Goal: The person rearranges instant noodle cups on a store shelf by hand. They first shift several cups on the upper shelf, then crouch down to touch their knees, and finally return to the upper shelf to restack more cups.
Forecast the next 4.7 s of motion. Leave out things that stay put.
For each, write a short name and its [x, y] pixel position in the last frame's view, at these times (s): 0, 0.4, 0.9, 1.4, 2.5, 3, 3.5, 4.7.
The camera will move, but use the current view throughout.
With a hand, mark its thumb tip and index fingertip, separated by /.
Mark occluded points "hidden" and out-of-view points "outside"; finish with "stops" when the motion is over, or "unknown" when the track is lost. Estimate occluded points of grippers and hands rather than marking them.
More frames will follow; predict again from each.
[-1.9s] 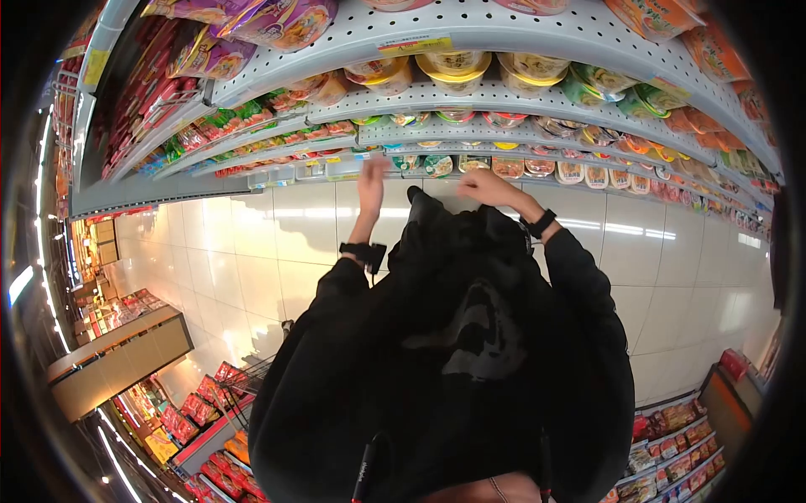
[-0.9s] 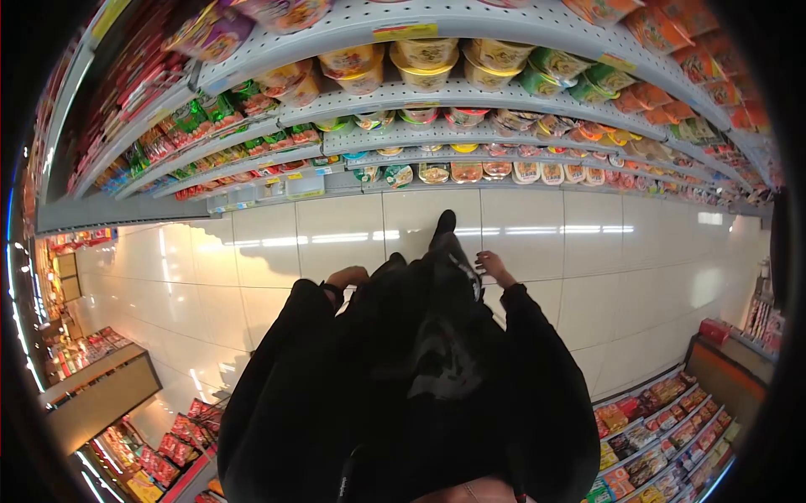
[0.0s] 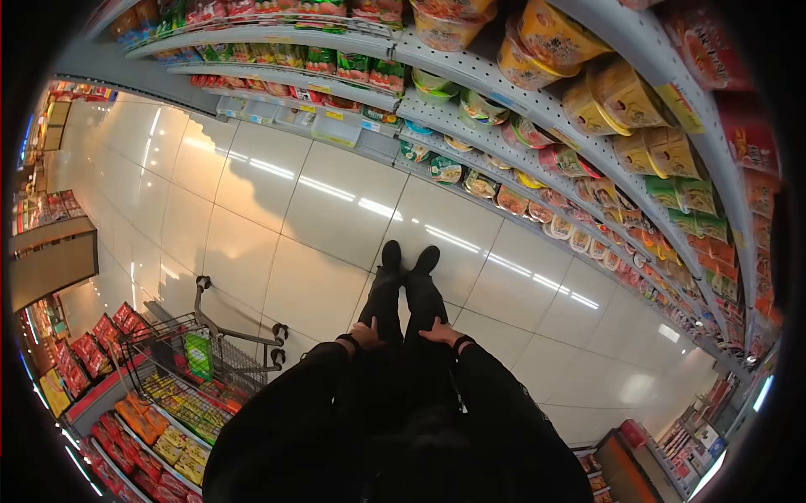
left hand: [388, 344]/[372, 318] [388, 289]/[381, 256] [395, 250]/[388, 227] [338, 256]/[340, 252] [305, 190]/[314, 182] [307, 189]/[314, 181] [317, 185]/[324, 178] [326, 176]/[331, 172]
right hand: [416, 333]/[438, 316] [423, 294]/[452, 271] [436, 252]/[451, 236] [410, 246]/[419, 233] [401, 190]/[395, 183] [404, 188]/[399, 180] stops

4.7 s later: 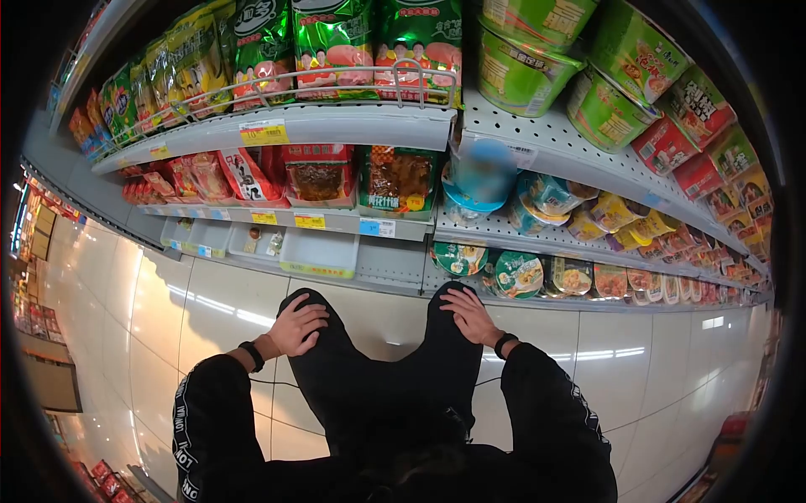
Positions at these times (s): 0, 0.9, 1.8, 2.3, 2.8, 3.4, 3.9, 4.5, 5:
left hand: [315, 335]/[324, 326] [311, 315]/[321, 309] [306, 319]/[314, 312] [310, 319]/[320, 313] [315, 323]/[325, 315] [307, 332]/[317, 322] stops

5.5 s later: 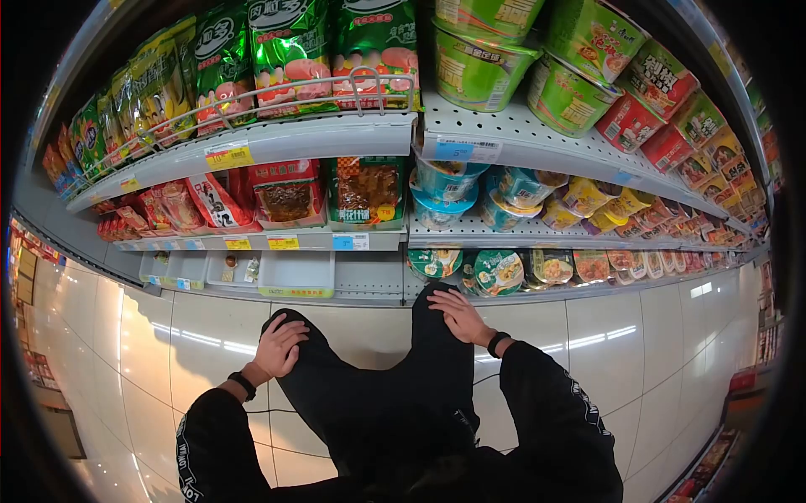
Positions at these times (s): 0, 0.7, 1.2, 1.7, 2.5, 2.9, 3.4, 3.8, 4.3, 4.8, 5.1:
left hand: [297, 348]/[305, 341] [296, 347]/[304, 340] [296, 347]/[305, 340] [297, 346]/[306, 339] [296, 346]/[305, 339] [296, 346]/[304, 339] [305, 314]/[300, 322] [250, 345]/[341, 366] outside unknown

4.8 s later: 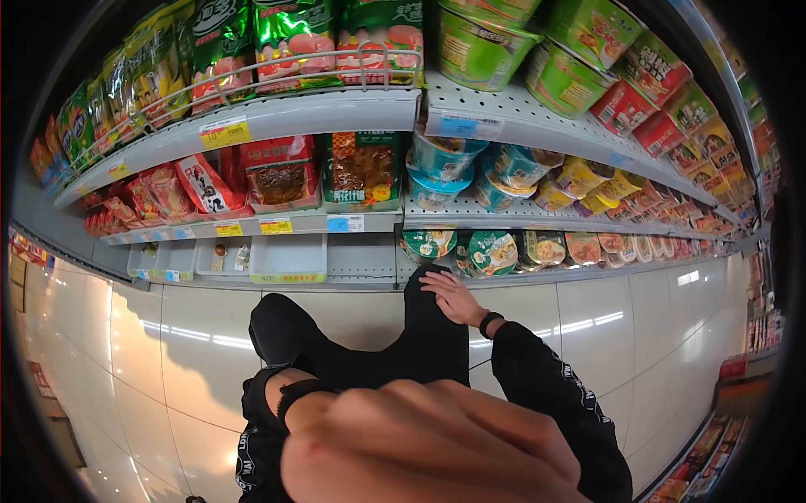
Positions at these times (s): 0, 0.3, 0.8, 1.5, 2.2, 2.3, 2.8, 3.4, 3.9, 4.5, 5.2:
green instant noodle cup: [494, 8] [494, 8] [494, 8] [494, 8] [494, 8] [494, 8] [494, 8] [494, 8] [494, 8] [494, 8] outside
right hand: [440, 298]/[425, 290] [439, 297]/[426, 289] [437, 297]/[425, 289] [442, 295]/[429, 284] [441, 296]/[429, 285] [440, 296]/[428, 285] [441, 299]/[429, 285] [442, 301]/[432, 290] [585, 284]/[554, 258] [769, 276]/[750, 237] [518, 64]/[536, 57]

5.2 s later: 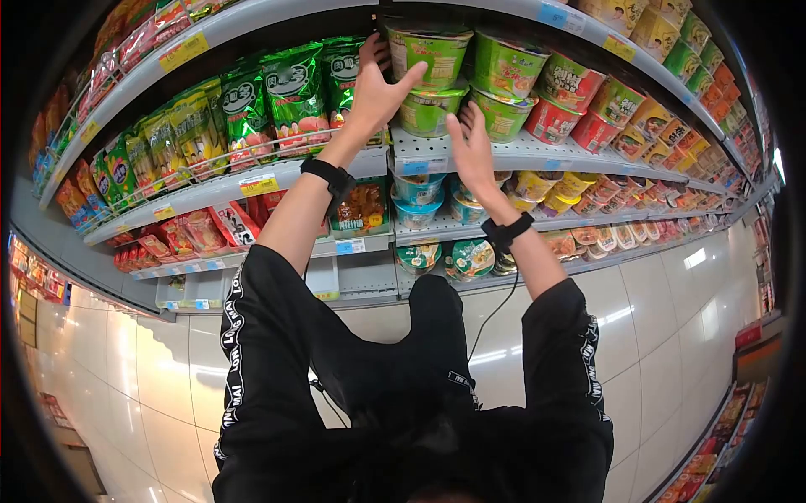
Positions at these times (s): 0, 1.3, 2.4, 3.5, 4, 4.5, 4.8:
left hand: [421, 66]/[378, 34] [446, 68]/[387, 26] [440, 76]/[391, 31] [444, 80]/[392, 40] [445, 75]/[402, 40] [442, 90]/[384, 44] [439, 91]/[386, 47]
right hand: [448, 117]/[467, 103] [416, 121]/[452, 99] [415, 129]/[454, 92] [419, 127]/[463, 93] stops

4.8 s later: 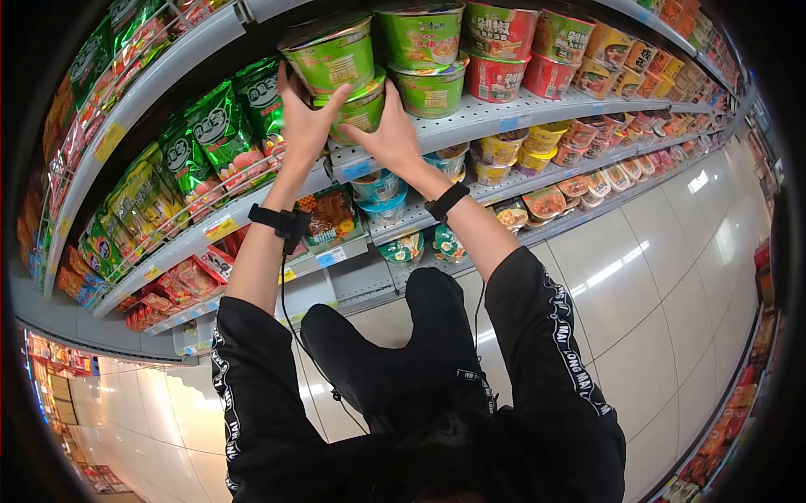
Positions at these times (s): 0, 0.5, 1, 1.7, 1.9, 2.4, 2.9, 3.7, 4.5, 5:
green instant noodle cup: [331, 55] [343, 94] [337, 83] [330, 66] [328, 62] stops
green instant noodle cup: [354, 111] [353, 114] [344, 127] [356, 116] stops
green instant noodle cup: [421, 35] [421, 35] [421, 35] [421, 35] [421, 35] [421, 35] [421, 35] [421, 35] [440, 41] [436, 40]
left hand: [349, 88]/[286, 62] [344, 89]/[297, 60] [339, 86]/[295, 61] [341, 90]/[283, 67] [342, 90]/[281, 68] [342, 94]/[285, 68] [342, 94]/[285, 69] [341, 94]/[285, 67] [430, 19]/[426, 6] [427, 16]/[425, 9]
right hand: [343, 129]/[390, 78] [347, 126]/[388, 75] [348, 127]/[386, 76] [365, 130]/[396, 78] [423, 109]/[463, 74] [420, 97]/[459, 65] [419, 102]/[449, 69] [424, 104]/[454, 71] stops

